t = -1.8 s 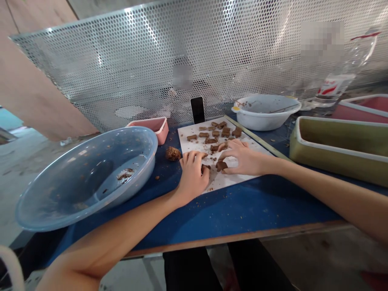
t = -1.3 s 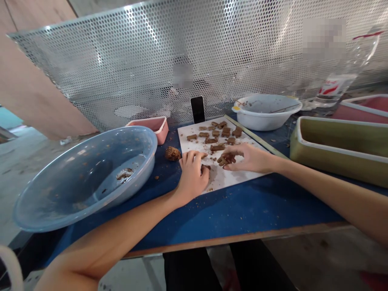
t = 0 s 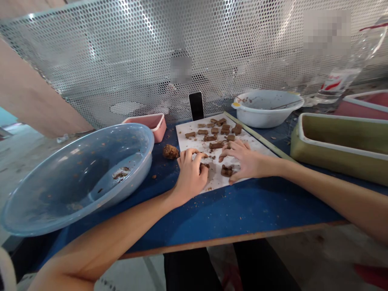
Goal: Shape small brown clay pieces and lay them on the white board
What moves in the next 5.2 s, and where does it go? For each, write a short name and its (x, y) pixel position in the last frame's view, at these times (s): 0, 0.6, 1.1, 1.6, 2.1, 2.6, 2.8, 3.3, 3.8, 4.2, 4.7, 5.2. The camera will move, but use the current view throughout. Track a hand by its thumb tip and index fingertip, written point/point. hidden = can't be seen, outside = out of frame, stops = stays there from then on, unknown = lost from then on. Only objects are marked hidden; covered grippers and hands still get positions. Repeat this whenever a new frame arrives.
right hand: (228, 181)/(221, 162) (230, 175)/(227, 172) (229, 174)/(228, 174) (228, 173)/(228, 173) (229, 176)/(227, 169) (227, 176)/(230, 169) (227, 174)/(230, 169) (228, 176)/(232, 170) (228, 176)/(231, 169) (229, 175)/(228, 167) (228, 174)/(227, 170) (225, 174)/(222, 168)

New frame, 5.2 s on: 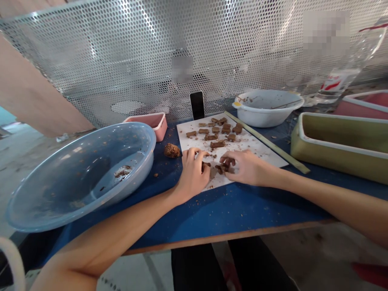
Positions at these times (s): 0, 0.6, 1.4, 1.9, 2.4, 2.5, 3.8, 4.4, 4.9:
flat brown clay piece: (222, 168) (219, 167) (217, 168) (219, 167) (218, 167) (219, 167) (219, 168) (231, 163) (228, 171)
left hand: (202, 165)/(209, 157) (202, 164)/(208, 156) (208, 159)/(211, 155) (212, 170)/(214, 162) (213, 169)/(213, 164) (213, 168)/(213, 164) (202, 160)/(211, 156) stops
right hand: (226, 172)/(223, 167) (222, 173)/(218, 166) (218, 174)/(217, 171) (220, 174)/(218, 169) (219, 174)/(219, 170) (219, 174)/(218, 170) (220, 174)/(218, 167) (234, 167)/(237, 165) (232, 177)/(233, 173)

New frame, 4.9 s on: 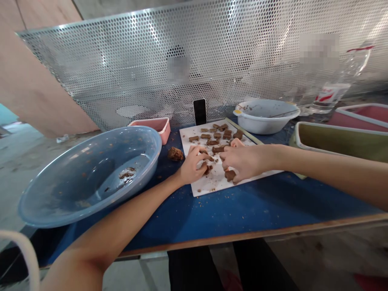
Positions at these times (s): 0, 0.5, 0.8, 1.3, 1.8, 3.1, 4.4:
flat brown clay piece: (230, 175) (231, 175) (231, 175) (231, 175) (231, 175) (230, 174) (238, 146)
left hand: (204, 162)/(211, 162) (205, 164)/(213, 164) (208, 167)/(217, 166) (221, 183)/(230, 178) (217, 175)/(224, 174) (212, 165)/(219, 163) (212, 165)/(219, 163)
right hand: (234, 180)/(235, 177) (238, 168)/(231, 165) (248, 173)/(235, 169) (245, 175)/(232, 172) (241, 179)/(229, 170) (229, 180)/(228, 173) (237, 150)/(237, 144)

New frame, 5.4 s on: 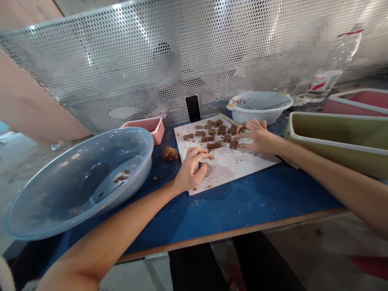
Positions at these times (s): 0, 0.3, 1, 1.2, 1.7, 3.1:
left hand: (206, 163)/(214, 160) (206, 163)/(214, 161) (206, 163)/(214, 162) (206, 163)/(215, 162) (205, 164)/(215, 163) (197, 157)/(204, 155)

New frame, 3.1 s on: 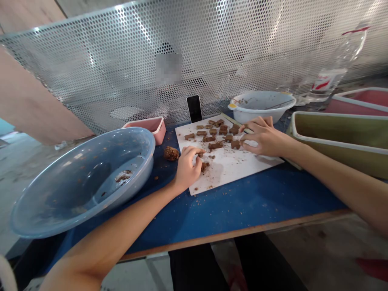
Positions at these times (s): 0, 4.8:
left hand: (198, 157)/(205, 155) (210, 80)/(198, 69)
right hand: (241, 143)/(242, 143) (229, 41)/(199, 30)

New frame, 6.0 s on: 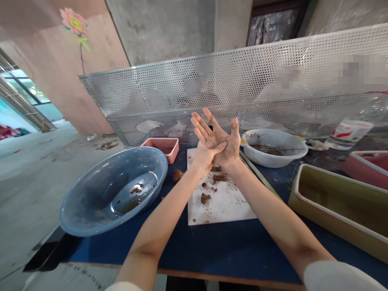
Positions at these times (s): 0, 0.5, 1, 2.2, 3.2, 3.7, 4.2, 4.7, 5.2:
small brown clay roll: hidden hidden hidden hidden (211, 141) (210, 140) (210, 139) (210, 138) (199, 161)
left hand: (229, 136)/(218, 126) (220, 134)/(212, 130) (220, 137)/(206, 125) (215, 133)/(217, 134) (224, 138)/(220, 137) (230, 153)/(227, 124) unknown
right hand: (234, 115)/(209, 108) (225, 120)/(207, 112) (222, 119)/(203, 115) (220, 121)/(205, 114) (234, 122)/(213, 118) (245, 111)/(230, 101) (190, 139)/(185, 117) (255, 95)/(249, 88) (257, 96)/(248, 91)

